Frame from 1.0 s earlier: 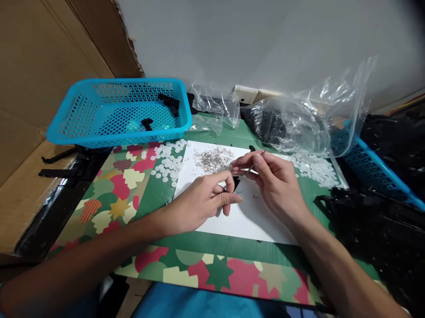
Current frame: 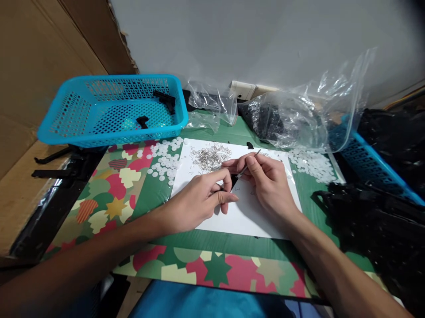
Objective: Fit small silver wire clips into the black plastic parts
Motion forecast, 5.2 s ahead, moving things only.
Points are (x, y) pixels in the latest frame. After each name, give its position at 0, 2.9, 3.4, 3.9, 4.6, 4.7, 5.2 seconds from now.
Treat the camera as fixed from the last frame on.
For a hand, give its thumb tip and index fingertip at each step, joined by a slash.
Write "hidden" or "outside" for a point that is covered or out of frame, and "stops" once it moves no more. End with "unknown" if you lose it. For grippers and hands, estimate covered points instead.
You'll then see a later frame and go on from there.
black plastic part: (142, 122) hidden (148, 118) (129, 72) (241, 170) (239, 172) (238, 183)
left hand: (243, 195)/(228, 194) (162, 119)/(165, 120) (157, 123)/(149, 119) (141, 68)/(147, 66) (237, 173)/(229, 166) (235, 171)/(227, 169) (234, 170)/(223, 170)

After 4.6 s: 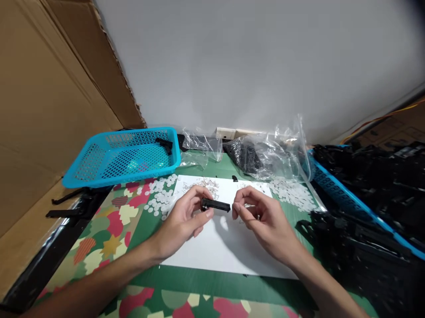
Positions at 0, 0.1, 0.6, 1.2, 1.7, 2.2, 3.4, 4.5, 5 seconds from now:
black plastic part: (216, 205) (215, 207) (216, 219) (221, 236) (217, 229) (221, 230) (226, 248) (224, 249) (221, 218)
left hand: (216, 208)/(212, 200) (215, 205)/(211, 203) (215, 204)/(209, 204) (220, 218)/(219, 223) (217, 211)/(215, 217) (221, 213)/(220, 221) (217, 218)/(221, 250) (219, 218)/(226, 241) (213, 207)/(216, 220)
right hand: (234, 203)/(236, 208) (232, 205)/(234, 212) (227, 211)/(230, 218) (221, 216)/(221, 221) (218, 217)/(220, 222) (223, 213)/(224, 218) (230, 223)/(229, 225) (232, 230)/(217, 219) (226, 231)/(223, 216)

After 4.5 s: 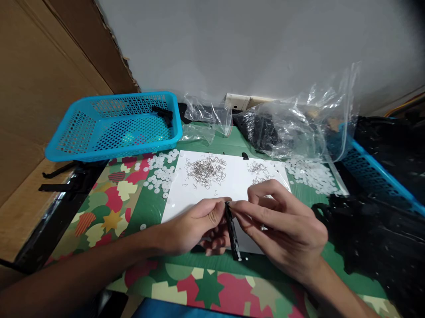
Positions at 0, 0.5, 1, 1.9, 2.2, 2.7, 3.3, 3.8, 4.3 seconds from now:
black plastic part: (232, 231) (230, 199) (227, 194) (225, 198) (225, 199) (226, 197) (224, 198) (226, 192) (219, 175)
thin metal pick tool: hidden hidden hidden (239, 190) (239, 190) (239, 192) (239, 194) (258, 189) hidden
left hand: (228, 200)/(233, 223) (221, 188)/(223, 201) (221, 199)/(227, 190) (214, 200)/(215, 209) (214, 199)/(217, 207) (209, 198)/(216, 206) (212, 197)/(214, 208) (217, 196)/(222, 197) (213, 181)/(210, 175)
right hand: (243, 213)/(228, 204) (235, 214)/(234, 199) (244, 198)/(234, 191) (236, 187)/(233, 192) (234, 190)/(233, 194) (237, 193)/(232, 203) (234, 195)/(235, 211) (253, 187)/(244, 192) (235, 198)/(230, 198)

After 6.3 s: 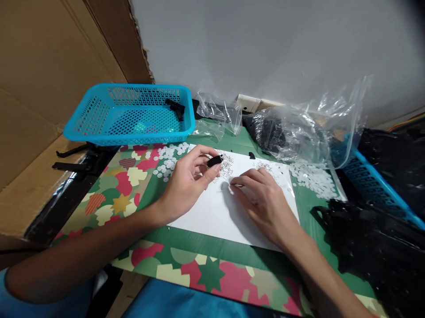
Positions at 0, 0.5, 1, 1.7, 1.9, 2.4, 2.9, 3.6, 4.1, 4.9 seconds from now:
black plastic part: (214, 161) (216, 164) (223, 168) (240, 195) stops
left hand: (223, 166)/(219, 157) (224, 169)/(220, 161) (233, 178)/(226, 172) (248, 208)/(240, 204) (249, 208)/(239, 204) (248, 210)/(240, 205) (247, 206)/(238, 205) (248, 204)/(239, 204) (247, 204)/(239, 205) (243, 210)/(241, 207)
right hand: (237, 187)/(230, 186) (226, 187)/(226, 185) (236, 182)/(237, 187) (247, 182)/(246, 185) (247, 183)/(245, 185) (248, 183)/(246, 187) (245, 183)/(245, 186) (247, 183)/(241, 185) (263, 171)/(250, 172) (255, 169)/(246, 180)

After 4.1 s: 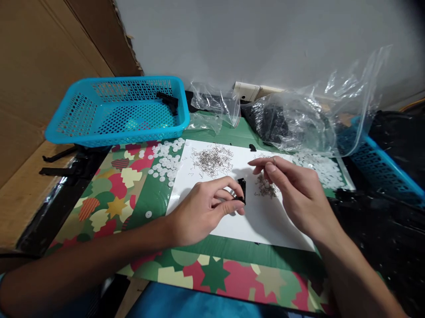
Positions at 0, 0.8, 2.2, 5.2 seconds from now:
left hand: (249, 201)/(241, 201) (246, 206)/(243, 204) (241, 191)/(239, 190) unknown
right hand: (266, 164)/(252, 166) (256, 163)/(247, 174) (258, 197)/(251, 192) unknown

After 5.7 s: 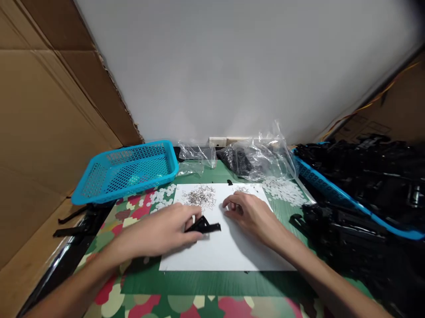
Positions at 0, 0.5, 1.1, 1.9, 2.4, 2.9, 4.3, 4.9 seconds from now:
black plastic part: (199, 223) (206, 220) (211, 206) (209, 206) (212, 210) (208, 206) (212, 205) (210, 202)
black plastic part: (208, 228) (213, 250) stops
left hand: (205, 235)/(190, 231) (214, 226)/(214, 225) (219, 208)/(218, 204) (214, 204)/(210, 218) (218, 206)/(220, 217) (212, 203)/(218, 209) (215, 210)/(218, 208) (213, 206)/(216, 205)
right hand: (230, 210)/(225, 208) (229, 204)/(226, 206) (228, 209)/(228, 209) (230, 207)/(228, 205) (225, 209)/(224, 208) (224, 216)/(219, 214) (225, 217)/(217, 218) (223, 223)/(211, 211)

